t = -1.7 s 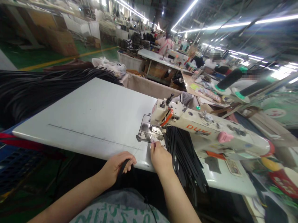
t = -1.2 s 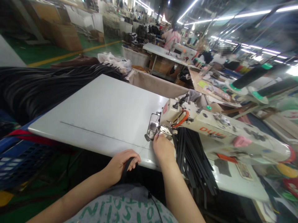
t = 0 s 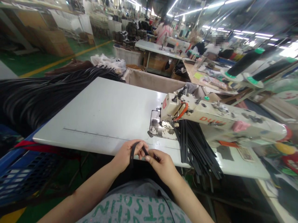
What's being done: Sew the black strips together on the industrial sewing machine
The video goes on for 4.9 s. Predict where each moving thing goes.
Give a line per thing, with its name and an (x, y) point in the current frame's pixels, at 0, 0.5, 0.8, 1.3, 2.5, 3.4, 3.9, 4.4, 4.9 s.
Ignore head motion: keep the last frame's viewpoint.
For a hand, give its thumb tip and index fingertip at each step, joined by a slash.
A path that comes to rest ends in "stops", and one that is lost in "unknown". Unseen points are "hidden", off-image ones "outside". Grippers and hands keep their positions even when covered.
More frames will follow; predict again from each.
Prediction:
long black strap: (134, 147) (137, 135) (147, 132) (150, 132) (151, 131) (150, 129) (149, 128) (148, 131) (149, 133)
pink thread snips: (156, 158) (164, 158) hidden hidden hidden hidden hidden hidden hidden
left hand: (144, 142)/(147, 147) (148, 128)/(144, 133) (156, 124)/(152, 127) (157, 120)/(155, 119) (154, 129)/(157, 115) (149, 124)/(150, 112) (150, 116)/(149, 116) (153, 132)/(148, 125) (153, 134)/(147, 122)
right hand: (148, 154)/(146, 157) (155, 154)/(153, 156) (160, 150)/(159, 140) (160, 142)/(161, 133) (160, 145)/(162, 134) (162, 143)/(161, 132) (162, 141)/(160, 130) (162, 136)/(160, 126) (162, 141)/(162, 131)

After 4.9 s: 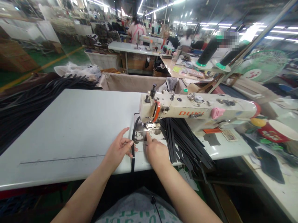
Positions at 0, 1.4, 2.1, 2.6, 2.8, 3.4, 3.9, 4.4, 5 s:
pink thread snips: hidden (148, 140) (146, 143) (142, 146) (141, 146) (139, 144) (140, 144) (144, 139) (142, 137)
left hand: (135, 141)/(129, 128) (132, 133)/(132, 130) (131, 141)/(132, 144) (131, 144)/(130, 149) (128, 144)/(128, 148) (133, 147)/(131, 153) (132, 146)/(131, 152) (131, 146)/(131, 151) (125, 141)/(126, 143)
right hand: (149, 144)/(148, 133) (149, 143)/(149, 141) (146, 146)/(147, 145) (143, 149)/(145, 148) (142, 148)/(144, 148) (143, 146)/(144, 148) (143, 145)/(144, 146) (144, 140)/(147, 140) (145, 136)/(146, 136)

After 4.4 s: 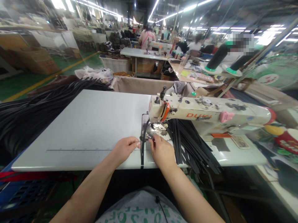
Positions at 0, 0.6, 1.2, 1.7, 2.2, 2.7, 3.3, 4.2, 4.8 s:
left hand: (140, 143)/(138, 148) (133, 139)/(134, 141) (146, 147)/(146, 140) (146, 147)/(145, 138) (145, 145)/(145, 140) (141, 145)/(144, 139) (141, 143)/(144, 140) (147, 146)/(145, 140) (148, 147)/(146, 141)
right hand: (151, 140)/(154, 140) (152, 135)/(153, 136) (148, 135)/(147, 137) (152, 137)/(151, 142) (153, 140)/(153, 145) (147, 139)/(149, 143) (150, 138)/(152, 143) (152, 142)/(153, 145) (151, 143)/(153, 146)

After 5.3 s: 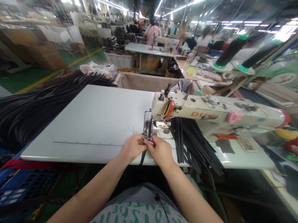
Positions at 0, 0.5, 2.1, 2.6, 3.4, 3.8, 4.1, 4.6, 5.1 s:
pink thread snips: (149, 141) (155, 143) (204, 126) stops
bundle of black strips: hidden hidden hidden hidden hidden hidden hidden (202, 138) (204, 144)
left hand: (149, 147)/(148, 142) (152, 147)/(148, 142) (135, 131)/(129, 120) (138, 132)/(136, 125) (138, 137)/(137, 129) (137, 137)/(138, 130) stops
right hand: (148, 141)/(150, 144) (155, 143)/(155, 147) unknown

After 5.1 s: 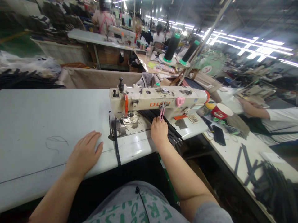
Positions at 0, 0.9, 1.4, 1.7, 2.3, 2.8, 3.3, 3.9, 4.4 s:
bundle of black strips: (166, 127) (146, 158) (143, 156) (143, 156) (141, 153) (138, 152) stops
short black strip: hidden hidden hidden hidden (127, 144) (126, 139) stops
left hand: (101, 143)/(100, 134) (101, 142)/(100, 134) (103, 137)/(104, 131) (110, 129)/(113, 124) (119, 118)/(121, 114) (118, 117)/(120, 114) (117, 115)/(120, 114) (116, 115)/(119, 114) (112, 117)/(114, 118)
right hand: (155, 123)/(153, 121) (147, 173)/(139, 170) (139, 160)/(137, 162) (137, 160)/(137, 162) (133, 160)/(136, 163) (129, 154)/(135, 157) (128, 153)/(134, 156) stops

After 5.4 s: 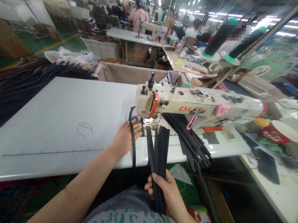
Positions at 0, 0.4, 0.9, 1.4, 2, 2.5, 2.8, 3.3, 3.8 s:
long black strap: (133, 138) (134, 137) (133, 137) (130, 136) (130, 137) (124, 134) (128, 138) (132, 137) (133, 136)
short black strip: (149, 146) (147, 145) (145, 144) (145, 141) (145, 141) (145, 140) (145, 141) (143, 133) (142, 125)
left hand: (140, 132)/(143, 127) (140, 132)/(143, 127) (136, 127)/(140, 124) (140, 116)/(141, 110) (139, 113)/(141, 112) (135, 111)/(135, 113) (139, 126)/(141, 126) (139, 133)/(142, 128) (141, 133)/(143, 128)
right hand: (152, 171)/(154, 173) (152, 169)/(153, 173) (150, 169)/(152, 172) (148, 162)/(151, 165) (147, 160)/(151, 163) (148, 160)/(151, 164) (149, 160)/(151, 163) (154, 171)/(152, 172) (152, 171)/(154, 172)

